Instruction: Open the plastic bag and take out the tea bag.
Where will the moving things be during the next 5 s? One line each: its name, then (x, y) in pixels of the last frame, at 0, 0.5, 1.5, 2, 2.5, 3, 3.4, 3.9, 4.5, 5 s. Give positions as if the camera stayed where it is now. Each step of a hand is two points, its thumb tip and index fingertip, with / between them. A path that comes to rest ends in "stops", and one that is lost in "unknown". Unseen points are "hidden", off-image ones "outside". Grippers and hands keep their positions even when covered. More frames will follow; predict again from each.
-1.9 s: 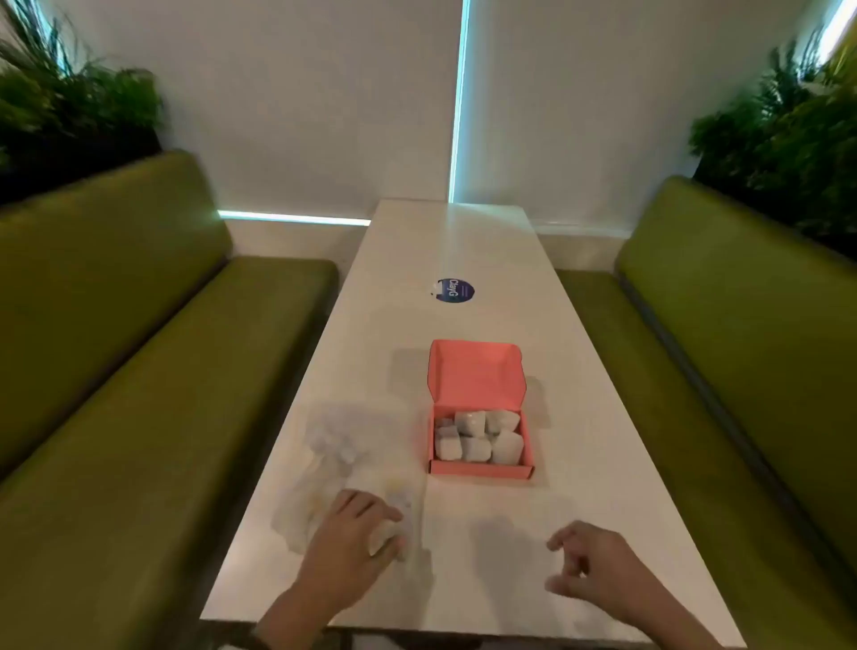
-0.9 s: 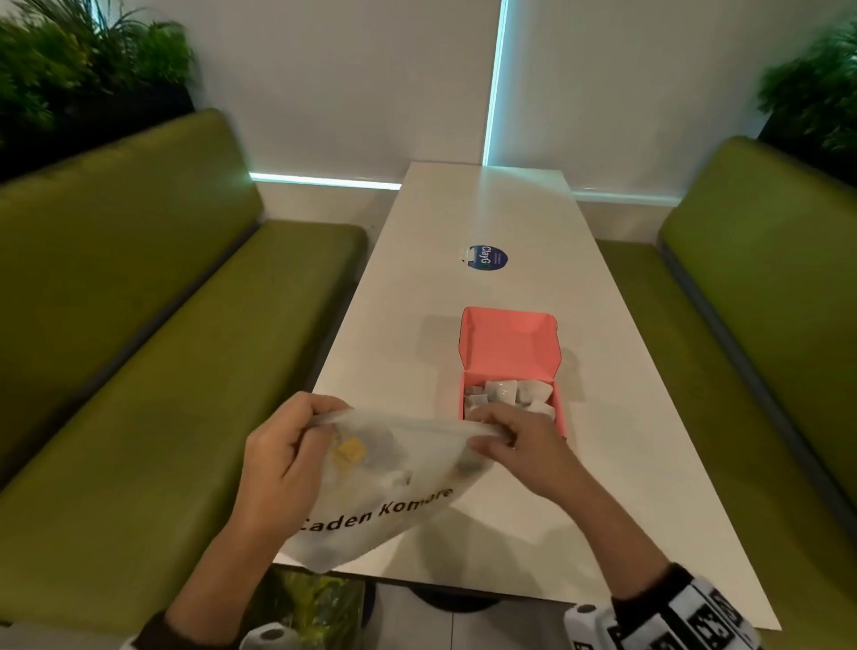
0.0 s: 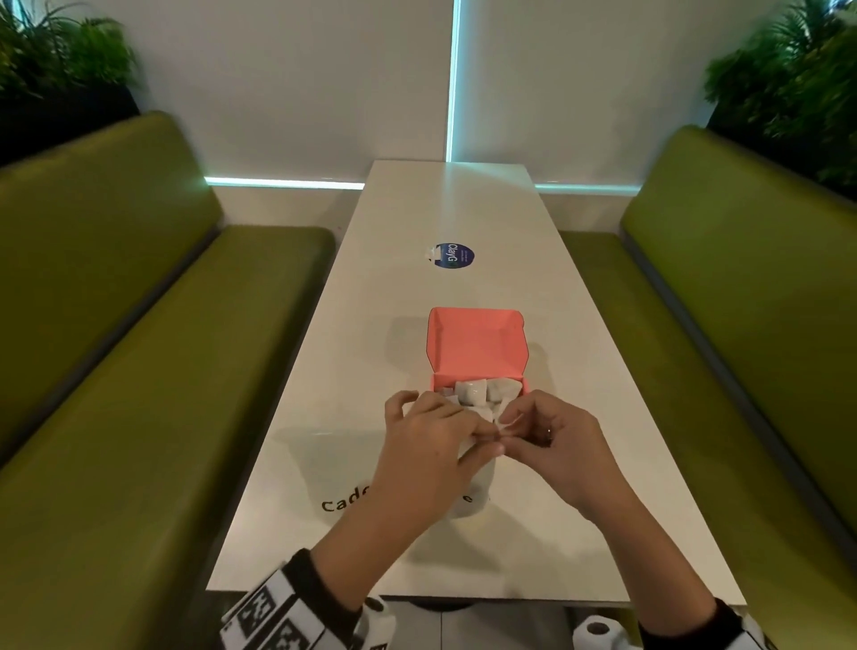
translucent plastic bag: (368, 476) (443, 479) (444, 482) (440, 517) (428, 522) (437, 494) (436, 488) (474, 456) (477, 453) (338, 438)
tea bag with yellow tag: hidden hidden hidden hidden hidden (471, 443) (500, 433) (394, 484) (392, 464) (473, 423)
left hand: (503, 446)/(489, 444) (377, 443)/(364, 451) (358, 456)/(380, 475) (389, 530)/(437, 465) (397, 542)/(445, 474) (390, 484)/(406, 424) (415, 498)/(415, 433) (377, 491)/(360, 420) (365, 473)/(351, 419) (258, 386)/(245, 363)
right hand: (495, 445)/(501, 432) (544, 439)/(563, 432) (535, 434)/(538, 431) (453, 530)/(435, 538) (437, 523)/(440, 510) (459, 444)/(443, 430) (494, 409)/(476, 392) (362, 491)/(351, 457) (356, 456)/(359, 448) (451, 422)/(444, 405)

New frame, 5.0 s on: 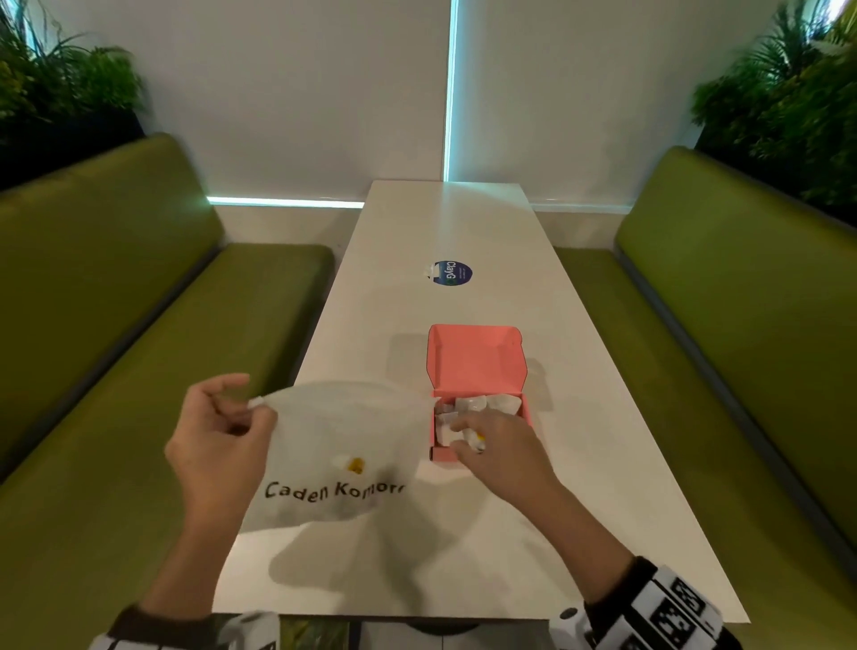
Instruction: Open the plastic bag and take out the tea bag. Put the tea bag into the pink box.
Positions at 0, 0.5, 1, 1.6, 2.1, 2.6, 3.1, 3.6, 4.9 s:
translucent plastic bag: (341, 456) (368, 391) (370, 442) stops
pink cardboard box: (477, 390) (483, 402) (489, 453) (505, 465) (505, 465) (500, 471) (499, 471) (504, 476) (504, 476)
tea bag with yellow tag: (474, 440) hidden hidden (483, 455) (416, 483) (431, 507) (435, 511) (443, 495) (415, 491)
tea bag with yellow tag: hidden hidden hidden hidden hidden hidden hidden (496, 477) (448, 479)
left hand: (263, 404)/(251, 382) (350, 394)/(351, 385) (409, 528)/(404, 475) (431, 428)/(443, 422) (436, 489)/(442, 482) (450, 509)/(439, 506) (451, 518)/(459, 514) (476, 483)/(472, 456) (453, 478)/(448, 495)
right hand: (452, 439)/(445, 422) (506, 463)/(496, 458) (522, 522)/(517, 521) (451, 468)/(479, 441) (467, 465)/(472, 475) (514, 514)/(506, 496) (479, 499)/(485, 490) (501, 459)/(491, 446) (527, 515)/(520, 515)

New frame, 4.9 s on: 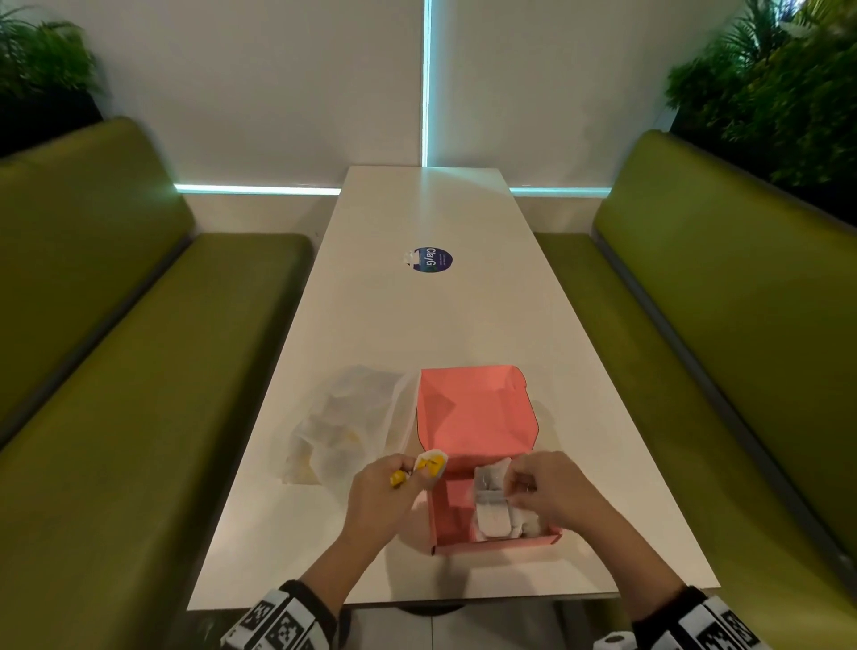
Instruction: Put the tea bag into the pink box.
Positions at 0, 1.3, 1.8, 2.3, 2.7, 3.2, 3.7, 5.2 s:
tea bag with yellow tag: (398, 478) (416, 486) (402, 489) (409, 498) (409, 499) (404, 498) (410, 474) hidden
tea bag with yellow tag: (430, 465) (453, 474) (474, 483) (472, 481) (465, 474) stops
left hand: (435, 463)/(430, 481) (452, 477)/(457, 482) (432, 481)/(428, 463) (435, 495)/(425, 475) (433, 498)/(425, 487) (433, 498)/(437, 494) (443, 466)/(447, 449) (460, 516)/(466, 491)
right hand: (509, 496)/(502, 496) (457, 472)/(456, 452) (479, 469)/(481, 469) (477, 470)/(475, 468) (471, 456)/(469, 444) (498, 525)/(478, 521) (503, 446)/(500, 450) (501, 472)/(496, 464)

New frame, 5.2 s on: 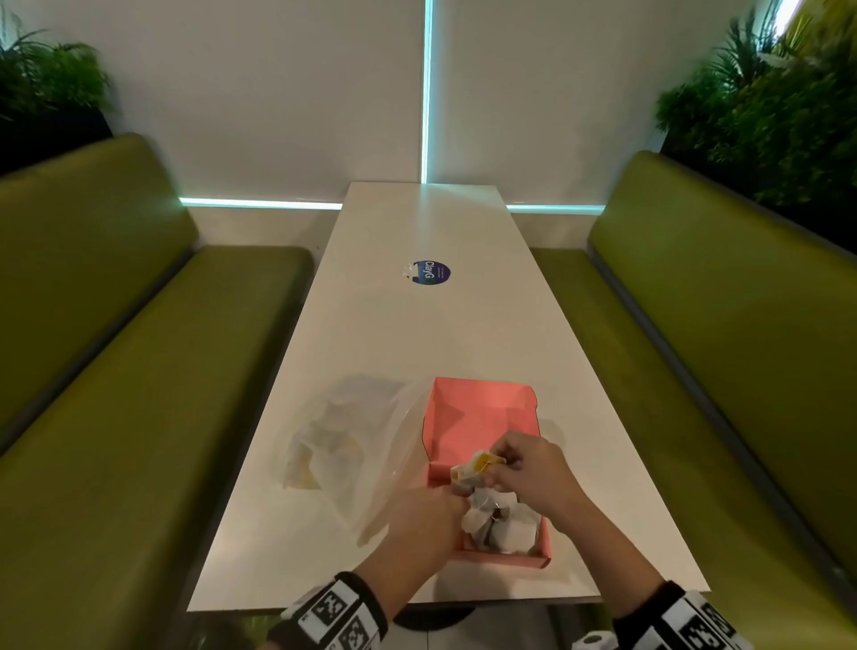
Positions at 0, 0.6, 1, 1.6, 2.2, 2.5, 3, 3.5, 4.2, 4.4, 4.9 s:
tea bag with yellow tag: hidden (457, 542) (444, 540) (433, 549) (441, 550) (439, 551) (419, 502) (388, 459) (415, 463) (409, 454) (391, 445)
tea bag with yellow tag: (485, 465) (482, 463) (455, 489) (460, 479) (453, 473) stops
white tea bag: hidden hidden hidden hidden hidden hidden hidden (468, 431) (459, 456) (458, 451) (436, 435)
left hand: (456, 520)/(463, 496) (440, 551)/(442, 553) (437, 536)/(441, 535) (438, 533)/(446, 532) (443, 529)/(452, 522) (443, 531)/(452, 522) (444, 504)/(459, 495) (422, 451)/(429, 432) (457, 454)/(458, 447) (449, 440)/(452, 445) (422, 420)/(427, 420)
right hand: (496, 475)/(491, 467) (488, 462)/(487, 458) (457, 480)/(454, 484) (469, 511)/(467, 492) (431, 480)/(460, 488) (445, 479)/(470, 477) (441, 515)/(443, 500) (469, 442)/(475, 450) (458, 443)/(460, 448) (455, 485)/(454, 425) (439, 501)/(429, 523)

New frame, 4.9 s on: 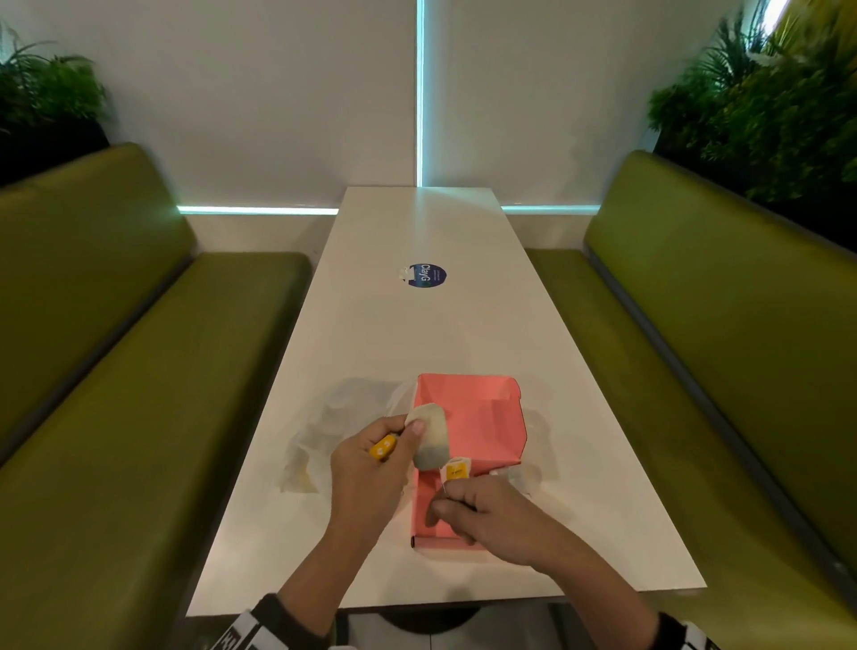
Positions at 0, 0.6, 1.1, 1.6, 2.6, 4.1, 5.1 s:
tea bag with yellow tag: (384, 446) (407, 474) (418, 488) (424, 491) (395, 507) (402, 515) (396, 506)
white tea bag: (428, 436) (441, 450) (453, 475) (458, 482) (450, 467) (429, 463) (429, 459)
left hand: (415, 422)/(420, 421) (442, 456)/(453, 449) (452, 477)/(465, 464) (458, 480)/(465, 479) (423, 500)/(407, 474) (428, 510)/(408, 474) (422, 493)/(410, 485)
right hand: (433, 501)/(424, 524) (446, 457)/(442, 485) (457, 447)/(453, 479) (462, 422)/(447, 454) (458, 449)/(450, 452) (437, 460)/(432, 443) (492, 514)/(476, 485)

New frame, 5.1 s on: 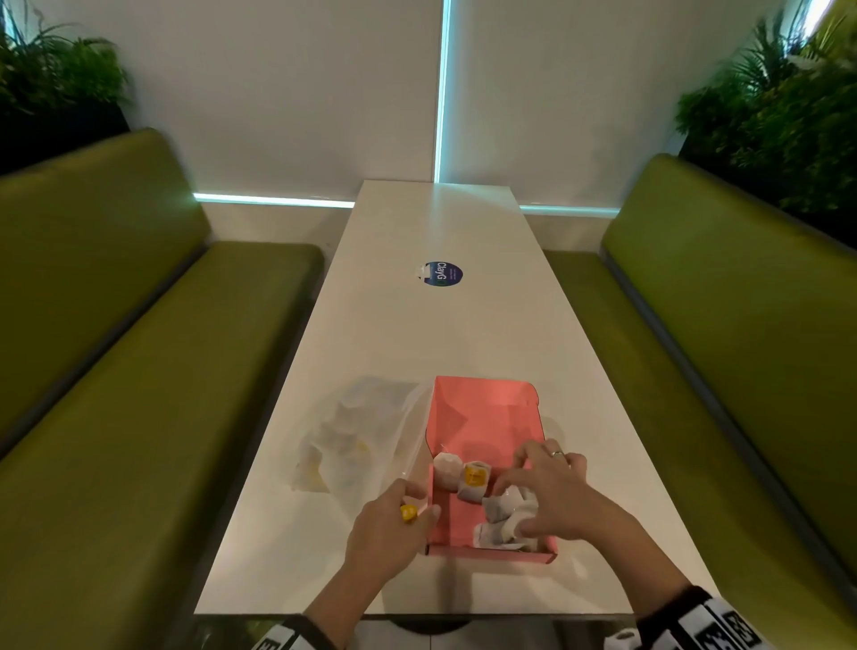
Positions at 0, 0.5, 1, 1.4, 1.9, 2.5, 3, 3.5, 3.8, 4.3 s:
tea bag with yellow tag: (410, 512) (412, 508) (426, 491) (436, 490) (418, 477) (424, 486) (430, 496) (425, 501) (429, 504) (425, 495)
white tea bag: hidden (508, 470) (494, 504) (479, 489) (455, 473) (468, 490) (476, 510) (471, 530) (469, 527) (463, 512)
left hand: (437, 501)/(424, 491) (443, 500)/(448, 511) (466, 484)/(469, 469) (474, 475)/(478, 499) (444, 454)/(443, 480) (460, 471)/(454, 509) (469, 489)/(460, 523) (479, 499)/(463, 528) (468, 501)/(457, 525) (465, 488)/(465, 515)
right hand: (509, 526)/(493, 495) (511, 454)/(508, 454) (497, 488)/(497, 485) (479, 513)/(469, 467) (465, 502)/(465, 537) (480, 502)/(466, 508) (481, 518)/(472, 528) (490, 550)/(481, 559) (478, 514)/(482, 530) (460, 503)/(457, 502)

